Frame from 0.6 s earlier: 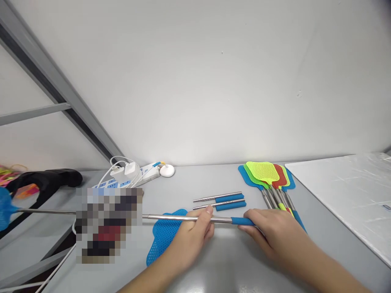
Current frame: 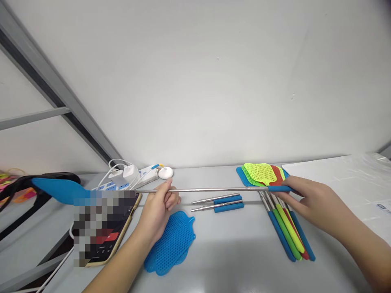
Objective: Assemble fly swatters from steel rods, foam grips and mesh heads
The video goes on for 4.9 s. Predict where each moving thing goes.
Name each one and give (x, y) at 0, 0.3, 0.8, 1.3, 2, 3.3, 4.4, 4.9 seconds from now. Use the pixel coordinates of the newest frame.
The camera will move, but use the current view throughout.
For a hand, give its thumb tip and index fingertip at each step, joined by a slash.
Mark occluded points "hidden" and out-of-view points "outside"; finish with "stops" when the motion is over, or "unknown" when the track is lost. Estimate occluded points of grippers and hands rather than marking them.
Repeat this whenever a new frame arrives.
blue telescopic fly swatter: (171, 190) (182, 187) (190, 194) (173, 214) (209, 194) (221, 192) (243, 195) (235, 209)
left hand: (171, 178)/(163, 201) (158, 173)/(155, 193) (173, 183)/(170, 205) (188, 198)/(189, 228) (166, 187)/(178, 203) (169, 198)/(193, 191) (195, 197)/(197, 196) (210, 208)/(213, 204)

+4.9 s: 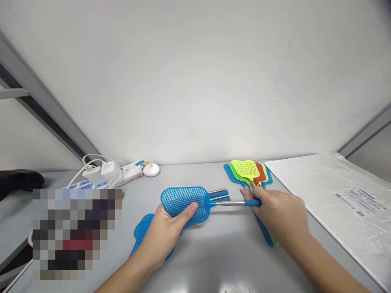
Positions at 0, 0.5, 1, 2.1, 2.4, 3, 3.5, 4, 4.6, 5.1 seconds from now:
blue telescopic fly swatter: (221, 203) (212, 196) (270, 178) (267, 192) (267, 191) (264, 189) (266, 191) (262, 186) stops
steel telescopic rod: (214, 191) (214, 191) (214, 191) (214, 191) (214, 191) (214, 191) (214, 191) (214, 191) (185, 201) (198, 182)
left hand: (197, 204)/(200, 199) (168, 180)/(166, 175) (198, 224)/(205, 222) (202, 237)/(214, 238) (203, 234)/(215, 235) (205, 235)/(215, 238) (204, 234)/(215, 237) (207, 233)/(215, 236) (206, 234)/(205, 219) (199, 227)/(202, 212)
right hand: (246, 190)/(262, 205) (244, 203)/(242, 207) (283, 186)/(288, 201) (271, 197)/(280, 213) (272, 195)/(278, 208) (270, 193)/(277, 205) (273, 193)/(278, 205) (252, 189)/(256, 196) (208, 192)/(209, 196) (221, 182)/(221, 181)

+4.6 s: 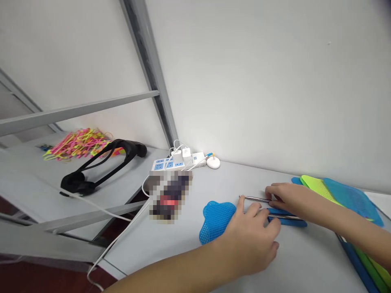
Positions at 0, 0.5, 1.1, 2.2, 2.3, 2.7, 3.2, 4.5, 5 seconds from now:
steel telescopic rod: (266, 200) (294, 186) (344, 223) (322, 225) (345, 224) outside (375, 239) (329, 244) (333, 248)
blue foam grip: (292, 223) (292, 223) (292, 223) (330, 289) (316, 271) (292, 247) (288, 245) (290, 241) (302, 249)
left hand: (281, 242)/(276, 225) (267, 230)/(270, 217) (267, 218)/(278, 214) (294, 267)/(313, 273) (301, 269)/(326, 271) (296, 253)/(309, 248) (288, 246)/(308, 239) (261, 217)/(277, 224) (289, 239)/(301, 244)
right hand: (274, 198)/(273, 202) (300, 193)/(298, 192) (353, 230)/(337, 225) (322, 225)/(313, 225) (330, 220)/(323, 226) (367, 218)/(342, 237) (348, 221)/(335, 237) (335, 240)/(319, 245) (339, 242)/(330, 260)

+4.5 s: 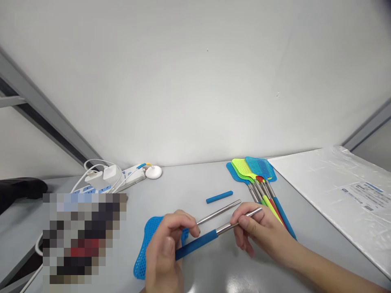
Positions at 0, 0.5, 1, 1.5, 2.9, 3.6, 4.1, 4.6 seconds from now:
steel telescopic rod: (230, 226) (232, 230) (266, 209) (259, 213) (238, 230) (249, 230) (244, 241) outside
blue foam grip: (197, 243) (206, 245) (242, 229) (242, 243) hidden hidden hidden outside
blue mesh swatter head: (150, 240) (150, 240) (150, 240) (150, 240) (150, 240) (150, 240) (150, 240) (162, 251)
left hand: (166, 233)/(192, 229) (193, 243)/(209, 239) (226, 253)/(219, 256) (228, 271)/(219, 283) (245, 244)/(262, 242) (260, 255)/(272, 250) (259, 270)/(270, 255) outside
right hand: (238, 217)/(232, 226) (239, 218)/(238, 236) (276, 192)/(266, 207) (266, 190)/(260, 209) (232, 243)/(218, 246) (238, 244)/(229, 253) (234, 249)/(225, 255) (170, 284)/(169, 250)

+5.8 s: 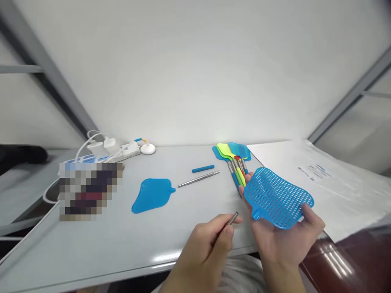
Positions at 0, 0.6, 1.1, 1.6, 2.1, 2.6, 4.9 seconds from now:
steel telescopic rod: (231, 221) (223, 211) (221, 208) (218, 211) (218, 207) (220, 207) (230, 210)
blue foam grip: hidden (177, 230) (174, 222) (172, 228) (178, 220) (184, 212) hidden
blue mesh swatter head: (278, 198) (262, 200) (258, 199) (253, 198) (260, 201) (266, 201) (273, 198)
left hand: (234, 226)/(244, 222) (215, 219)/(227, 207) (216, 213)/(223, 202) (215, 217)/(221, 204) (214, 209)/(216, 196) (151, 204)/(173, 194) unknown
right hand: (297, 200)/(273, 177) (264, 200)/(253, 197) (256, 196)/(247, 186) (246, 199)/(236, 194) (241, 203)/(229, 206) (253, 202)/(237, 201) (251, 200)/(238, 204)

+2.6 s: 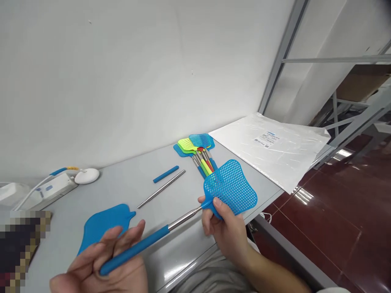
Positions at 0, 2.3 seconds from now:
steel telescopic rod: (180, 221) (195, 216)

